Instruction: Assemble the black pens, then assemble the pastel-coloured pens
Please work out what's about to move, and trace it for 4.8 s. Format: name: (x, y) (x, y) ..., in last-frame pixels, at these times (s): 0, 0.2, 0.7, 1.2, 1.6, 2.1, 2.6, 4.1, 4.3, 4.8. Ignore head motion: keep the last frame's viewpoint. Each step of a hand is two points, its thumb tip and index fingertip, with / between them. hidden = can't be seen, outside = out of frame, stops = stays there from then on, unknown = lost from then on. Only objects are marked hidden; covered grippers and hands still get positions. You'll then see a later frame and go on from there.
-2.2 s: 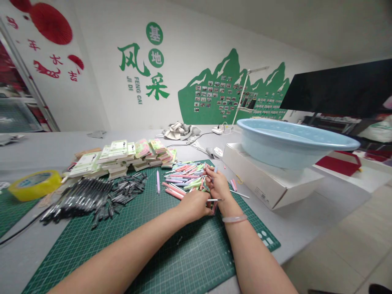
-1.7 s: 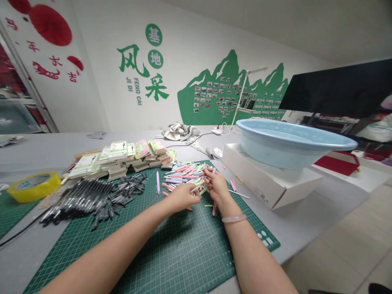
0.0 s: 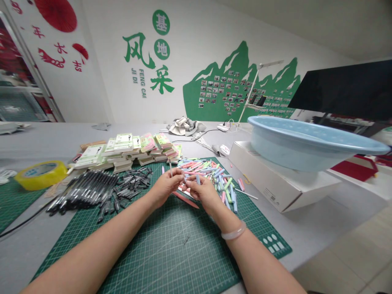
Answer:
white pen refill: (171, 167) (174, 167) (183, 178) (181, 176) (182, 174) (179, 171) (175, 167) (174, 173) stops
left hand: (186, 177)/(185, 177) (188, 178)/(187, 178) (192, 184)/(194, 187) (190, 181)/(192, 181) (190, 180)/(190, 184) (178, 165)/(183, 170) (181, 167)/(182, 172) (176, 170)/(177, 172) (173, 168)/(175, 170) (173, 169)/(175, 170)
right hand: (188, 182)/(187, 181) (191, 178)/(189, 179) (194, 174)/(193, 179) (194, 177)/(190, 173) (191, 178)/(189, 176) (190, 180)/(189, 179) (187, 183)/(187, 184) (193, 175)/(191, 179) (195, 174)/(189, 178) (191, 177)/(192, 178)

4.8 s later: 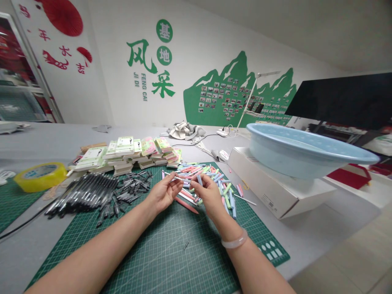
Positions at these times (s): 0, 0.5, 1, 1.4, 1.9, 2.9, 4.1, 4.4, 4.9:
white pen refill: (176, 177) (176, 177) (176, 175) (176, 173) (175, 179) (179, 179) (177, 180) (178, 179) (174, 170)
left hand: (174, 174)/(176, 175) (175, 174)/(176, 175) (176, 172)/(179, 173) (178, 171)/(182, 174) (185, 176)/(185, 175) (188, 181)/(188, 177) (187, 181)/(186, 178) (185, 182)/(186, 176) (178, 169)/(178, 172)

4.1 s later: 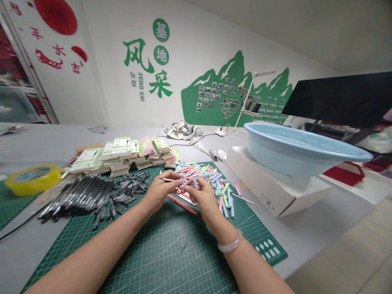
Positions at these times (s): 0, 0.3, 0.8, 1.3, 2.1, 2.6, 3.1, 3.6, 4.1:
white pen refill: (174, 180) (175, 180) (171, 170) (173, 171) (173, 174) (171, 171) (174, 174) stops
pastel blue pen barrel: (196, 185) (197, 184) (197, 185) (196, 186) (196, 185) (187, 185) (189, 189) stops
left hand: (184, 181)/(183, 179) (182, 182)/(183, 176) (175, 169)/(175, 172) (178, 171)/(179, 176) (174, 173)/(175, 174) (171, 170)/(172, 171) (177, 174)/(179, 177) (178, 175)/(179, 178) (179, 176)/(181, 179)
right hand: (186, 186)/(188, 185) (187, 185)/(188, 183) (188, 187)/(188, 184) (187, 188)/(186, 186) (187, 187)/(187, 185) (187, 190)/(182, 189) (187, 191)/(181, 188) (188, 191)/(181, 188) (188, 192)/(181, 191)

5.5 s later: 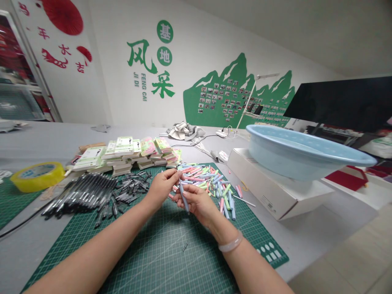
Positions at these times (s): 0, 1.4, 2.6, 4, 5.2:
white pen refill: (180, 180) (178, 183) (177, 204) (173, 204) (173, 202)
pastel blue pen barrel: (184, 198) (189, 201) (193, 192) (197, 186) (192, 192)
left hand: (182, 173)/(183, 180) (176, 172)/(178, 179) (187, 192)/(187, 192) (187, 193)/(189, 192) (187, 183)/(184, 185)
right hand: (184, 192)/(179, 191) (185, 191)/(180, 192) (192, 193)/(193, 188) (194, 189)/(193, 187) (185, 193)/(183, 191)

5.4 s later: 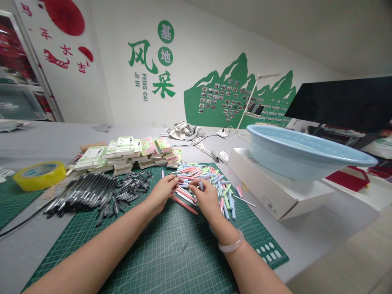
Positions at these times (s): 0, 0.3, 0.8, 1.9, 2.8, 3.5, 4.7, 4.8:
pastel blue pen barrel: (202, 187) (201, 188) (202, 190) (200, 194) stops
left hand: (183, 177)/(184, 182) (187, 180)/(184, 184) (184, 178)/(182, 180) (186, 180)/(186, 182) (187, 181)/(189, 181) (187, 181)/(186, 182) stops

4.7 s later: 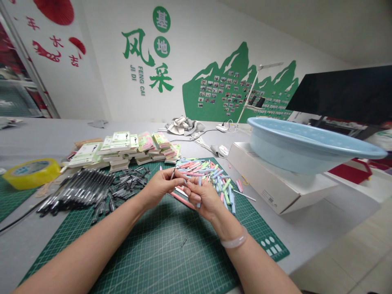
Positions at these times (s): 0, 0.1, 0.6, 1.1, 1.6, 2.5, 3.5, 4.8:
white pen refill: (172, 175) (173, 174) (177, 170) (170, 166) (172, 168) (172, 165) (172, 168) (169, 164)
pastel blue pen barrel: (199, 192) (199, 191) (198, 191) (197, 191) (195, 192) (198, 189) (202, 182) (200, 179)
left hand: (186, 180)/(184, 181) (185, 179)/(186, 180) (178, 167)/(186, 172) (166, 153)/(172, 164) (174, 158)/(176, 169) (178, 167)/(178, 171) (176, 165)/(181, 174) (173, 162)/(177, 166)
right hand: (188, 182)/(188, 187) (187, 182)/(185, 183) (187, 182)/(186, 182) (186, 184)/(186, 183) (184, 185)/(183, 185) (186, 181)/(182, 181) (188, 180)/(191, 180) (206, 167)/(203, 174)

